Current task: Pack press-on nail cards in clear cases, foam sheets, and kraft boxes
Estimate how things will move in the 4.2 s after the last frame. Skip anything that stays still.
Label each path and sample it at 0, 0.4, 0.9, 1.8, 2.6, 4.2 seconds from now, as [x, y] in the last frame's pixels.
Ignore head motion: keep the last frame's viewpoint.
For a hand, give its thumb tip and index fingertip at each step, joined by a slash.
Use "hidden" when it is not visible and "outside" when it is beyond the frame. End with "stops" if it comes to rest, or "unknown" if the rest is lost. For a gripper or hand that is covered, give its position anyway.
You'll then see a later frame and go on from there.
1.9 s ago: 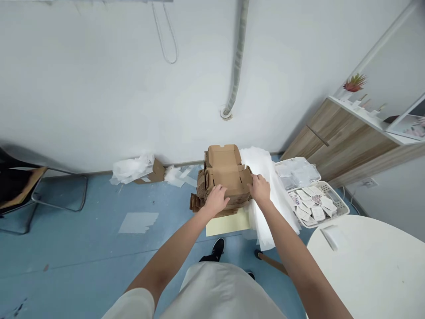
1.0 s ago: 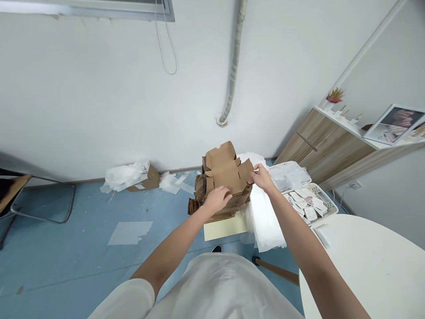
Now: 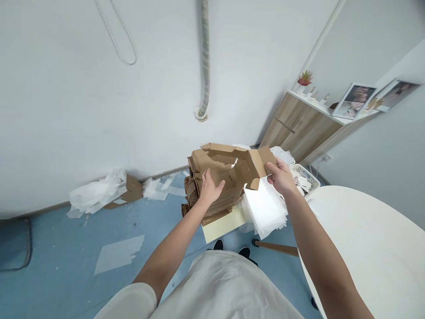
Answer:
kraft cardboard mailer box: [242, 167] [307, 187] [375, 269] [372, 297] [367, 295] [363, 283]
left hand: [224, 182]/[211, 169] [281, 203]/[279, 200] [325, 245]/[323, 244] [337, 271]/[331, 258] [339, 297]/[347, 296] [330, 275]/[323, 251]
right hand: [268, 164]/[265, 158] [344, 212]/[336, 204] outside outside [404, 311]/[396, 302] outside/[380, 294]

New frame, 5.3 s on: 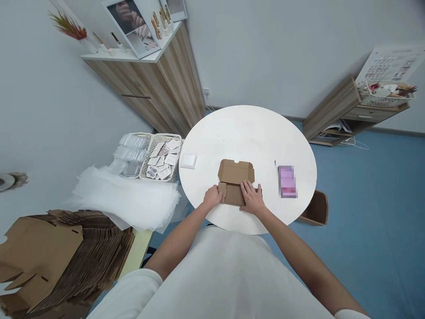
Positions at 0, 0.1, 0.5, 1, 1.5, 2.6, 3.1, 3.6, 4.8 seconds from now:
kraft cardboard mailer box: [235, 184] [235, 184] [235, 185] [233, 187] [233, 182] [235, 182] [235, 182] [238, 181] [248, 179]
left hand: [220, 192]/[219, 191] [219, 192]/[218, 191] [218, 191]/[218, 191] [217, 196]/[217, 195] [228, 203]/[221, 184] [237, 209]/[232, 181] [239, 208]/[232, 182] [225, 201]/[224, 194] [207, 194]/[205, 189]
right hand: [239, 208]/[240, 185] [240, 209]/[240, 185] [242, 212]/[240, 188] [242, 213]/[238, 189] [247, 204]/[240, 183] [253, 197]/[252, 190] [251, 193]/[252, 194] [253, 195]/[254, 192] [242, 198]/[242, 190]

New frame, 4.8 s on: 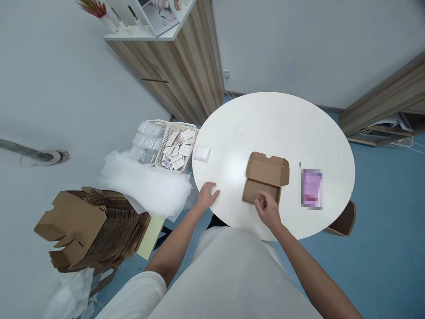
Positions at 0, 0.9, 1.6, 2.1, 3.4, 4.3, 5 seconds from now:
kraft cardboard mailer box: [265, 181] [265, 181] [265, 181] [265, 181] [260, 178] [256, 177] [253, 181]
white foam-wrapped case: [202, 153] [199, 153] [230, 183] [268, 198] [252, 198] stops
right hand: [257, 202]/[258, 194] [207, 159]/[212, 154] [240, 191]/[245, 185] [270, 203]/[272, 195] [285, 178]/[276, 177] [276, 179]/[280, 168] [277, 187]/[272, 175]

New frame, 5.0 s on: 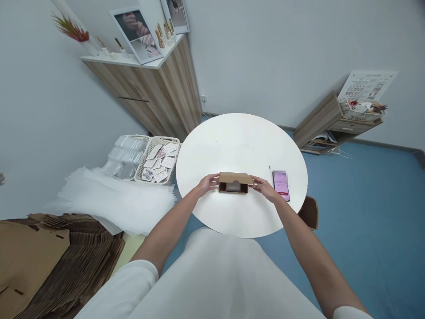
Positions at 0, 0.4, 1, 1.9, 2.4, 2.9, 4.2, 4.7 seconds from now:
left hand: [215, 176]/[220, 176] [221, 183]/[217, 182] [221, 192]/[214, 187] [228, 199]/[228, 192] [226, 190]/[226, 187] [227, 185]/[226, 180] [225, 186]/[224, 182] [223, 188]/[221, 186]
right hand: [254, 185]/[249, 176] [251, 187]/[250, 185] [247, 196]/[251, 191] [251, 198]/[247, 190] [253, 189]/[252, 190] [253, 182]/[253, 187] [250, 194]/[252, 186] [248, 192]/[250, 193]

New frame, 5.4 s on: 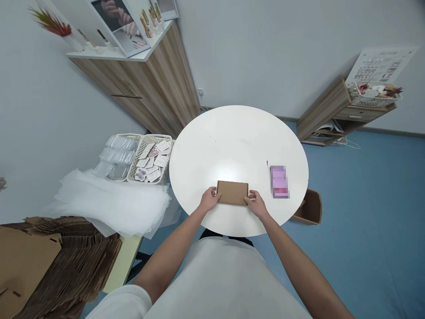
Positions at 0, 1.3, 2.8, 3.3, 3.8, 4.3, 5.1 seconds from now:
kraft cardboard mailer box: [232, 193] [363, 224] hidden hidden hidden hidden hidden
left hand: [221, 195]/[217, 190] [350, 222]/[347, 209] [187, 225]/[181, 214] [142, 198]/[140, 191] [134, 179]/[137, 173] [138, 175]/[141, 171] [143, 177]/[145, 170]
right hand: [247, 200]/[250, 193] [372, 243]/[377, 236] [210, 197]/[208, 195] [169, 189]/[168, 188] [152, 179]/[150, 175] [150, 177]/[150, 171] [147, 170]/[150, 166]

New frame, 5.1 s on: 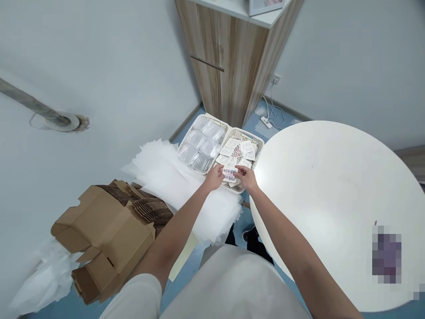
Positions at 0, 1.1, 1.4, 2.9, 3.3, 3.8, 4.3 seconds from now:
purple press-on nail card: [230, 174] [376, 283] [383, 287] [373, 289] [382, 292] [384, 290] [387, 295]
left hand: [223, 176]/[224, 168] [358, 266]/[348, 257] [366, 273]/[354, 264] [358, 273]/[346, 272] [364, 276]/[350, 274] [362, 281]/[350, 271] [361, 296]/[368, 264]
right hand: [234, 173]/[235, 168] [385, 287]/[371, 265] [382, 299]/[371, 271] [377, 292]/[367, 265] [366, 299]/[379, 270] [371, 299]/[377, 269] [375, 302]/[379, 271]

